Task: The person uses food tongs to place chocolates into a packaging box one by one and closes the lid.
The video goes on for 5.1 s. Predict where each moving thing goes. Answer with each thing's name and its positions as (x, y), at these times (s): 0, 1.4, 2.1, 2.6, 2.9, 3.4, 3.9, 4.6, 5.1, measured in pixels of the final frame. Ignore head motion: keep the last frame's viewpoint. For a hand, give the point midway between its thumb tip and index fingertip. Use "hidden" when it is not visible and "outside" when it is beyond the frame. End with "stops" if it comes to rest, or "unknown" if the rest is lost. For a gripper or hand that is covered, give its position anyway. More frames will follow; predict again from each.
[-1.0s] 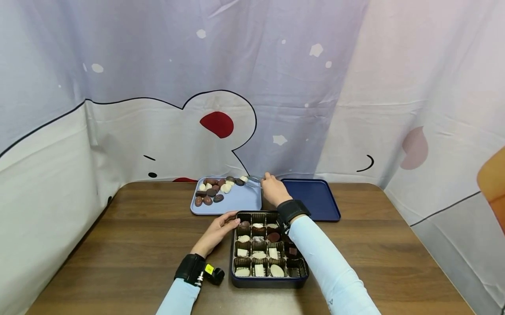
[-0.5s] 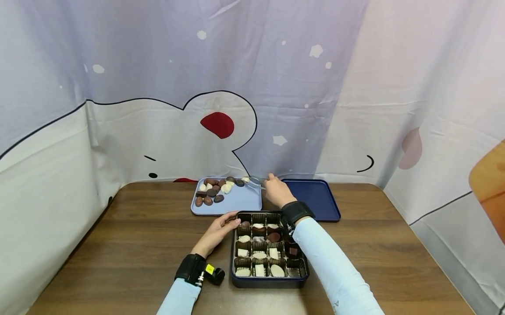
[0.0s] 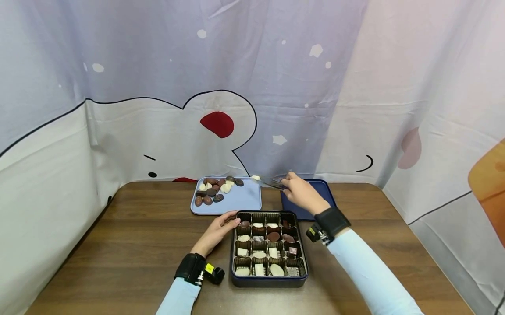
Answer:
metal food tongs: (274, 184) (330, 262) (339, 236) (349, 236) (346, 246) (345, 248) (340, 249) stops
white oval chocolate: (256, 178) (294, 268) stops
right hand: (283, 187) (344, 263) (350, 243) (362, 245) (358, 256) (353, 257) (352, 244) (339, 207) (340, 211)

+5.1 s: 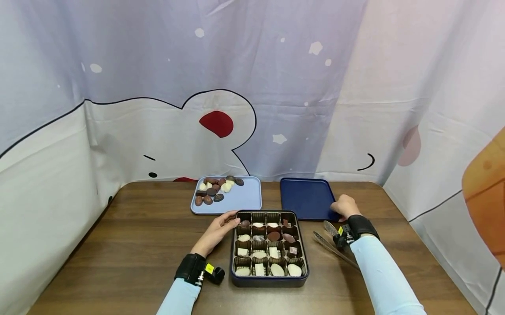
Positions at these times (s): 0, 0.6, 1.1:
dark blue square lid: (309, 199) (321, 182) (299, 175)
left hand: (239, 217) (234, 211) (218, 191)
right hand: (340, 210) (355, 192) (352, 177)

